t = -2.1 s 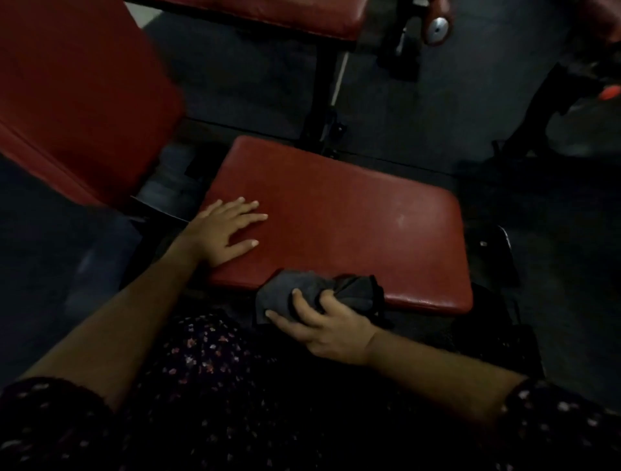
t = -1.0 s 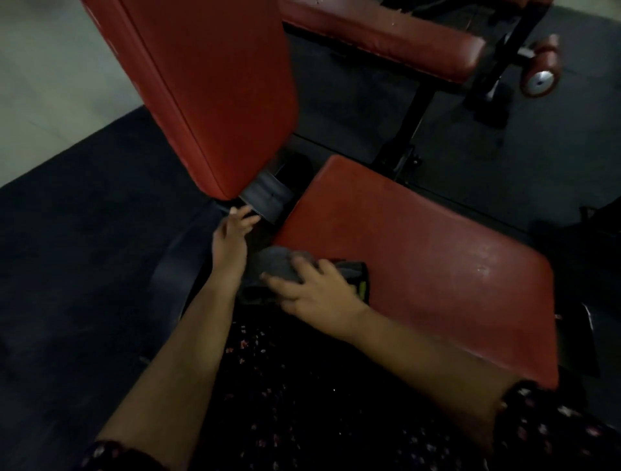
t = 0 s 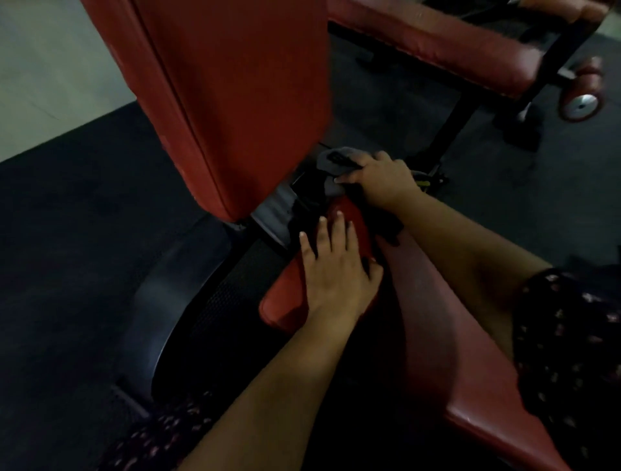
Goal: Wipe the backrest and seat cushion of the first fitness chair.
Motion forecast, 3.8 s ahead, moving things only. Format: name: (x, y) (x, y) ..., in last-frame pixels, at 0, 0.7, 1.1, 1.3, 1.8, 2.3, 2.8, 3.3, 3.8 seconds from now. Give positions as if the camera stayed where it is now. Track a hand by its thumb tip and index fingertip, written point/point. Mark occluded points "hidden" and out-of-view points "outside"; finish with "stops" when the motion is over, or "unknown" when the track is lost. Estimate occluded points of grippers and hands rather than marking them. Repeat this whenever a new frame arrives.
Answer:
dark gray cleaning cloth: (351, 175) (359, 159) (399, 154) (428, 180) outside hidden hidden hidden hidden
left hand: (373, 258)/(351, 214) (389, 254)/(363, 211) (381, 267)/(360, 223) (382, 267)/(360, 223) (472, 253)/(447, 221) unknown
right hand: (352, 185)/(337, 178) (358, 180)/(347, 174) (402, 174)/(389, 161) (444, 206)/(442, 158) outside unknown

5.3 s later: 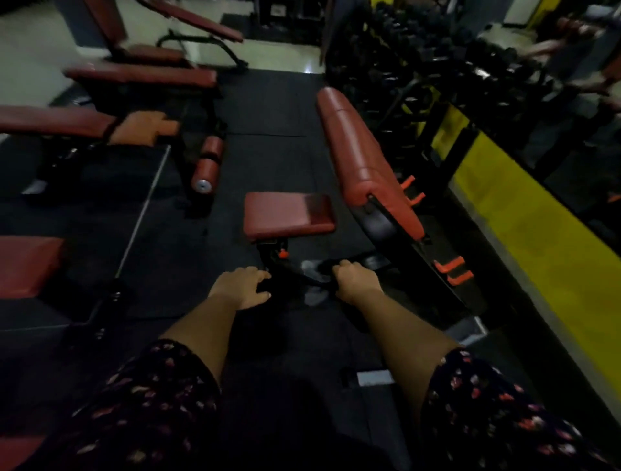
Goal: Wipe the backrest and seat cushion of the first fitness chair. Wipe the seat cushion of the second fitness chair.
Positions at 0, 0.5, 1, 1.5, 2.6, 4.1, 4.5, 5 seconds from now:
dark gray cleaning cloth: (325, 281) (231, 213) (182, 192) (111, 188) outside outside outside outside
left hand: (267, 294)/(267, 273) (189, 238)/(180, 225) (143, 226)/(127, 218) (68, 226)/(48, 222) outside outside outside outside
right hand: (340, 286)/(336, 270) (243, 210)/(236, 204) (187, 184)/(179, 181) (117, 178)/(108, 177) outside outside outside outside

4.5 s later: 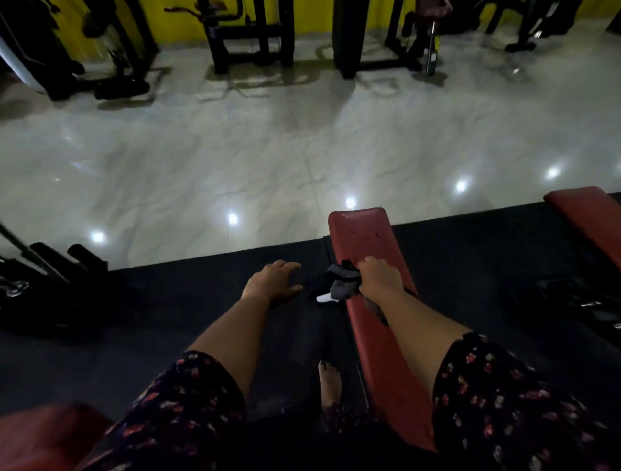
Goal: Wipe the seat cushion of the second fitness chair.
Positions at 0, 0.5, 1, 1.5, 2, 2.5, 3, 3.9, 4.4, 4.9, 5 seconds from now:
dark gray cleaning cloth: (349, 281) (355, 203) (348, 177) (335, 167) (367, 187) (368, 208) (366, 214) (345, 206) (381, 210) (379, 217) (372, 217)
left hand: (300, 287)/(297, 262) (308, 208)/(307, 192) (305, 177)/(306, 165) (290, 169)/(296, 160) (317, 174)/(319, 166) (340, 215)/(323, 199) (348, 230)/(326, 215) (345, 239)/(327, 219) (342, 244)/(347, 228) (337, 255)/(348, 245) (332, 258)/(348, 247)
right hand: (365, 278)/(360, 269) (366, 198)/(362, 193) (361, 174)/(361, 172) (343, 165)/(347, 161) (365, 187)/(378, 180) (367, 213)/(376, 202) (361, 222)/(367, 201) (346, 216)/(339, 201) (382, 220)/(376, 203) (375, 226)/(378, 208) (365, 228)/(368, 209)

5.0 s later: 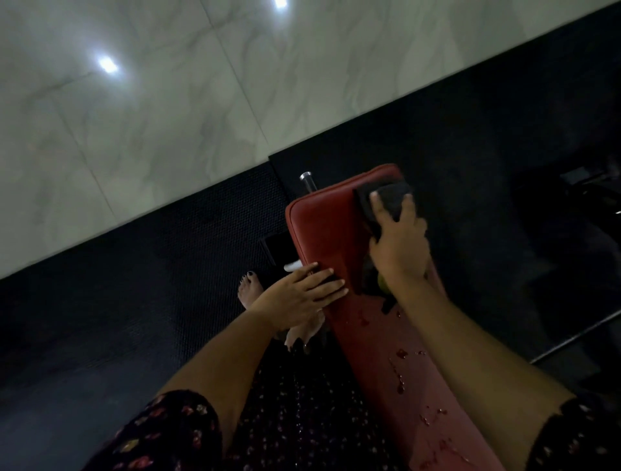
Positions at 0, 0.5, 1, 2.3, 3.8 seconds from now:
dark gray cleaning cloth: (384, 212) (340, 210) (389, 220) (334, 292) (319, 333)
left hand: (317, 313)/(342, 283) (309, 312)/(335, 290) (327, 284)/(333, 243) (302, 253)/(363, 231) (356, 263)/(380, 256)
right hand: (371, 237)/(375, 192) (357, 223)/(324, 210) (403, 235)/(373, 218) (324, 306)/(319, 272) (301, 344)/(309, 321)

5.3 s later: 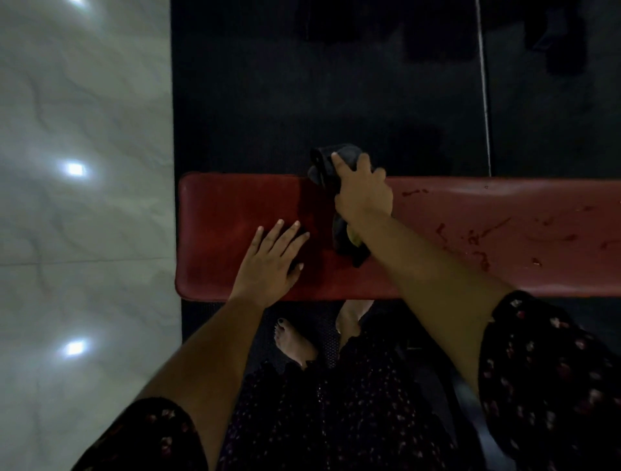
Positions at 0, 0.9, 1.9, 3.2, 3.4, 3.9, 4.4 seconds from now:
dark gray cleaning cloth: (340, 185) (358, 265) (389, 289) (419, 207) (416, 217) (425, 236) (439, 272)
left hand: (298, 262)/(301, 232) (323, 239)/(329, 211) (341, 232)/(335, 203) (369, 242)/(364, 211) (373, 243)/(368, 209) (386, 254)/(381, 209) (400, 240)/(399, 198)
right hand: (344, 197)/(336, 156) (371, 297)/(357, 249) (405, 348)/(388, 289) (427, 221)/(417, 182) (426, 216)/(416, 180) (427, 263)/(424, 215) (417, 297)/(432, 249)

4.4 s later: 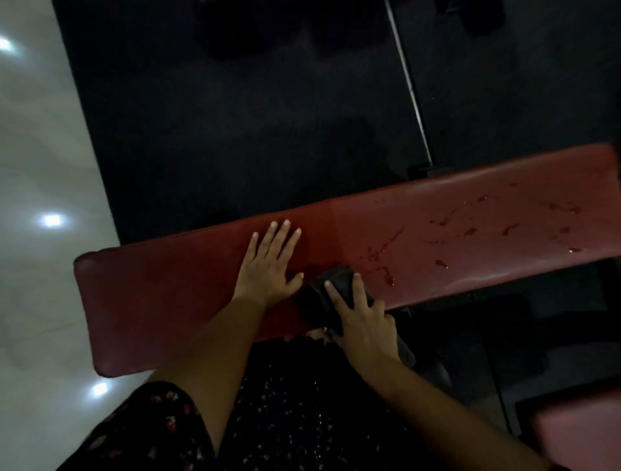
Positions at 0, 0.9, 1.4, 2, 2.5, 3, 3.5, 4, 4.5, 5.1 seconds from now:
dark gray cleaning cloth: (340, 299) (356, 275) (339, 246) (349, 224) (388, 333) (406, 324) (382, 234) (382, 230) (403, 238) (427, 270)
left hand: (300, 274)/(294, 230) (300, 280)/(300, 234) (292, 282)/(296, 240) (294, 280)/(307, 249) (328, 280)/(341, 241) (327, 281)/(337, 244) (332, 273)/(335, 240) (351, 246)/(331, 213) (360, 245)/(348, 216) (385, 243)/(375, 212)
right hand: (325, 327)/(328, 279) (360, 299)/(358, 258) (338, 265)/(340, 230) (345, 229)/(350, 197) (377, 348)/(389, 316) (389, 338)/(400, 307) (379, 246)/(381, 215) (382, 238)/(381, 203) (404, 257)/(404, 218) (423, 306)/(427, 260)

